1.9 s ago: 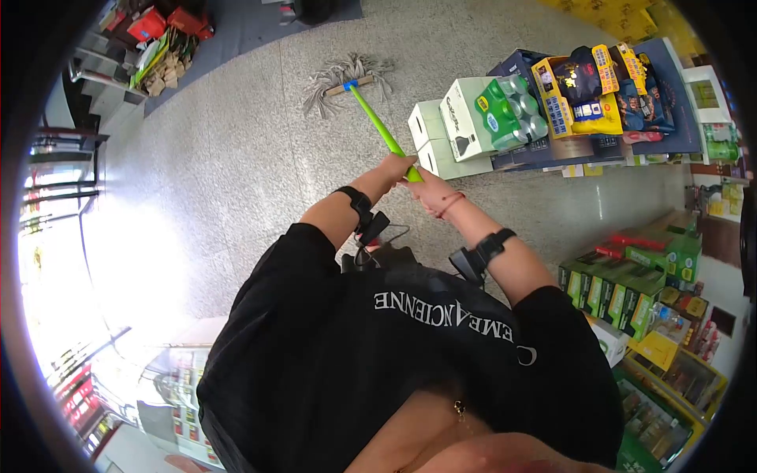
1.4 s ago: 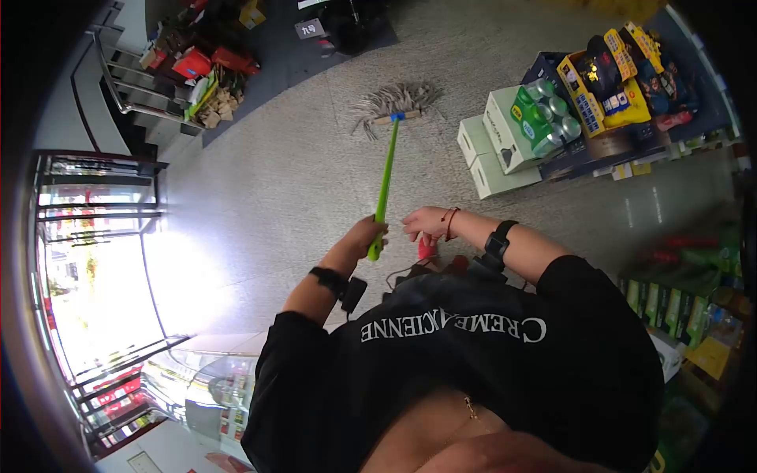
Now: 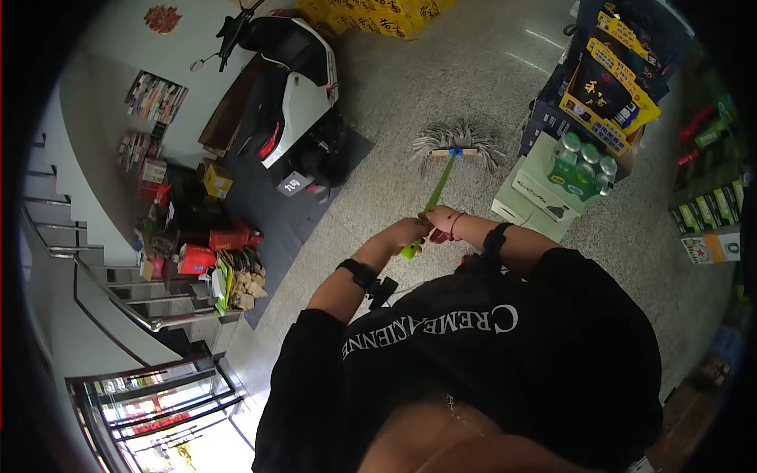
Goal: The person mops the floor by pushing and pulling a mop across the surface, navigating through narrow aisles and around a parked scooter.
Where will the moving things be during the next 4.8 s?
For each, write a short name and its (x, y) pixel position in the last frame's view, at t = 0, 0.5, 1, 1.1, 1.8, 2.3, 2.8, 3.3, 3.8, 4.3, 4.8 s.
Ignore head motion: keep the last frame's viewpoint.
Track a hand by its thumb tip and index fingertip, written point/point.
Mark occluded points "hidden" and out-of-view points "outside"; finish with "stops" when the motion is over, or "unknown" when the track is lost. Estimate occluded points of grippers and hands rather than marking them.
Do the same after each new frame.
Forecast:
string mop with green handle: (446, 174) (440, 124) (440, 71) (444, 63) (490, 18) outside outside outside outside outside outside
left hand: (432, 228)/(431, 230) (414, 166)/(414, 169) (420, 93)/(421, 98) (432, 87)/(433, 93) (484, 39)/(483, 45) (504, 6)/(501, 10) outside outside outside outside outside
right hand: (424, 214)/(419, 220) (414, 151)/(414, 160) (418, 85)/(415, 98) (425, 76)/(422, 89) (463, 24)/(472, 34) (490, 2)/(494, 7) outside outside outside outside outside

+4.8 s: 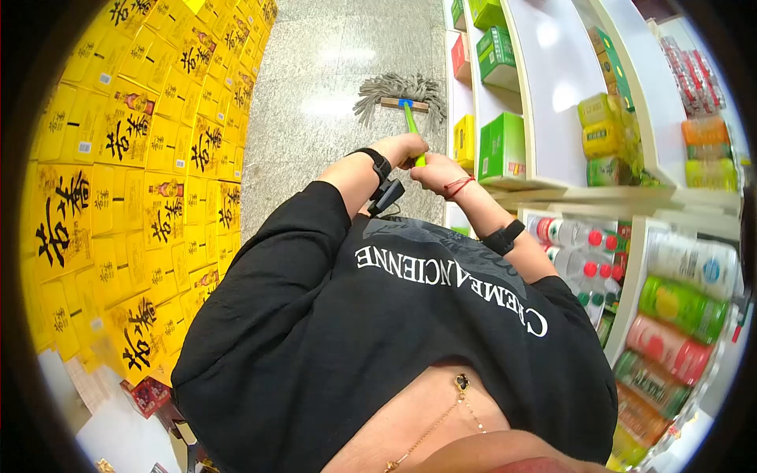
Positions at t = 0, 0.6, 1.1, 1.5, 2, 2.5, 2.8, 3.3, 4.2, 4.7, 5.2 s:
string mop with green handle: (410, 119) (408, 2) outside outside outside outside outside outside outside outside outside
left hand: (428, 151)/(425, 156) (430, 31)/(425, 35) outside outside outside outside outside outside outside outside outside
right hand: (417, 173)/(421, 177) (416, 15)/(419, 19) outside outside outside outside outside outside unknown

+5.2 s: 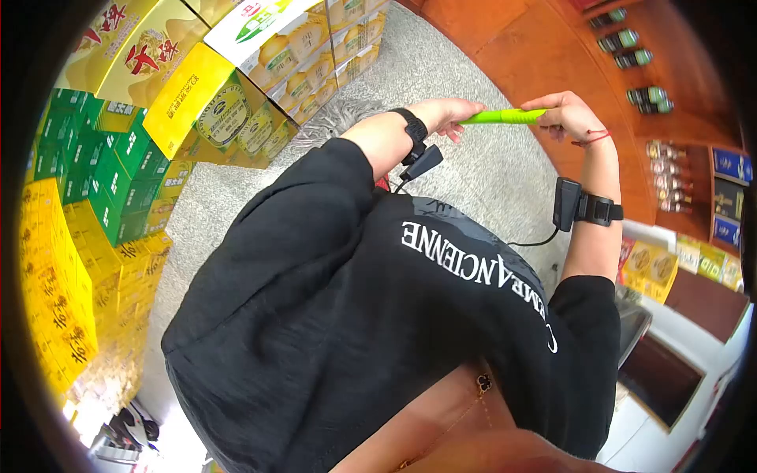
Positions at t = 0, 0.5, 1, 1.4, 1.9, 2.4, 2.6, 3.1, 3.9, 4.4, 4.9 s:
string mop with green handle: (355, 115) (459, 50) (405, 16) (325, 128) (232, 204) (164, 239) (152, 250) (136, 290) (114, 333) (112, 359) (121, 385)
left hand: (484, 111)/(479, 120) (475, 42)/(471, 56) (403, 4)/(404, 20) (347, 48)/(354, 58) (256, 140)/(261, 150) (177, 194)/(183, 194) (167, 209)/(171, 207) (137, 254)/(141, 251) (111, 307)/(117, 307) (107, 336)/(113, 335) (114, 364)/(118, 364)
right hand: (542, 121)/(528, 111) (532, 20)/(516, 16) outside outside (275, 134)/(256, 134) (177, 192)/(174, 190) (166, 211)/(167, 208) (136, 259)/(135, 255) (109, 314)/(109, 310) (103, 345)/(104, 342) (110, 375)/(110, 371)

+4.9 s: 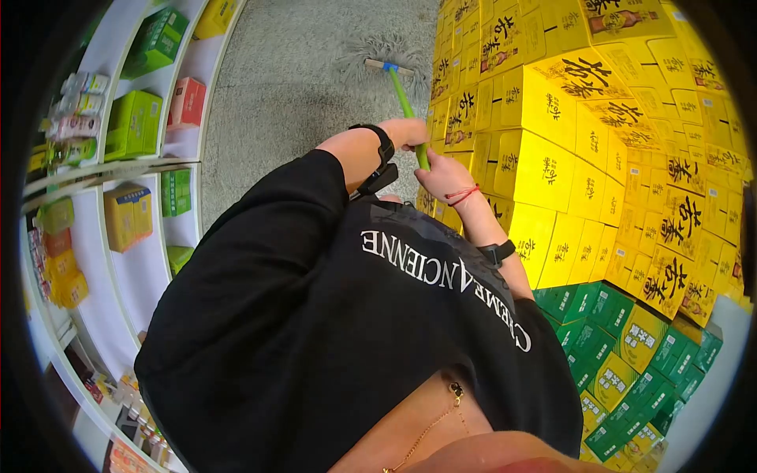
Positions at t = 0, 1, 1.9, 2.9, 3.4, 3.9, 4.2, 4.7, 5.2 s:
string mop with green handle: (401, 92) outside outside hidden hidden hidden hidden hidden hidden
left hand: (431, 139)/(417, 148) outside outside outside outside unknown
right hand: (419, 171)/(430, 160) outside outside unknown

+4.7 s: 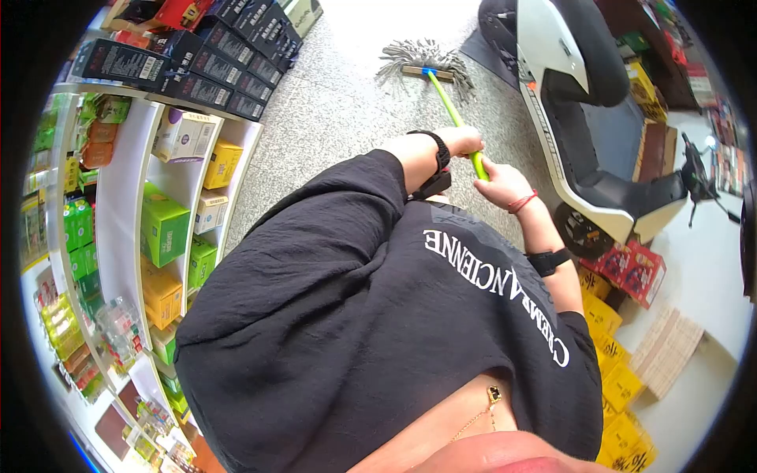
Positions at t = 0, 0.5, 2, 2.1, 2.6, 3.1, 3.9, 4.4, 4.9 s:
string mop with green handle: (447, 101) (463, 12) outside outside outside outside outside outside outside
left hand: (477, 149)/(470, 154) (496, 48)/(488, 56) outside outside outside outside outside outside outside
right hand: (477, 182)/(481, 163) (510, 56)/(508, 47) outside outside outside unknown

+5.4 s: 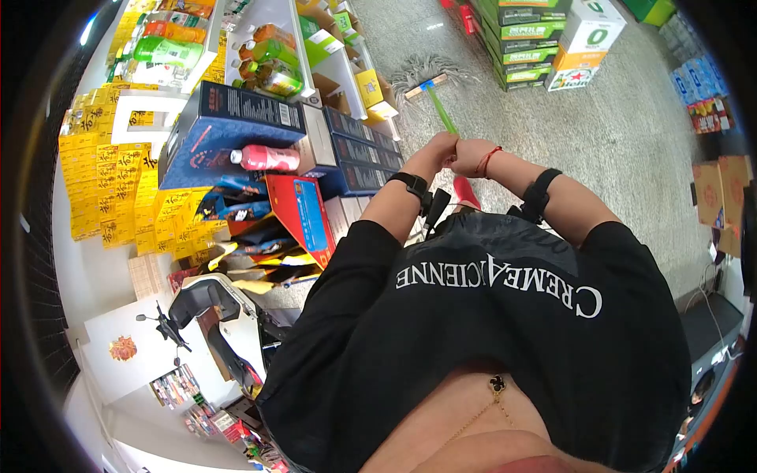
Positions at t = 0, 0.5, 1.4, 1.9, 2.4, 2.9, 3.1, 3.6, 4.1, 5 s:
string mop with green handle: (438, 105) (383, 20) outside outside outside outside outside outside outside outside
left hand: (459, 138)/(463, 142) (407, 46)/(411, 49) outside outside outside outside outside outside outside outside
right hand: (456, 162)/(460, 160) (387, 52)/(397, 52) outside outside outside outside outside outside outside outside

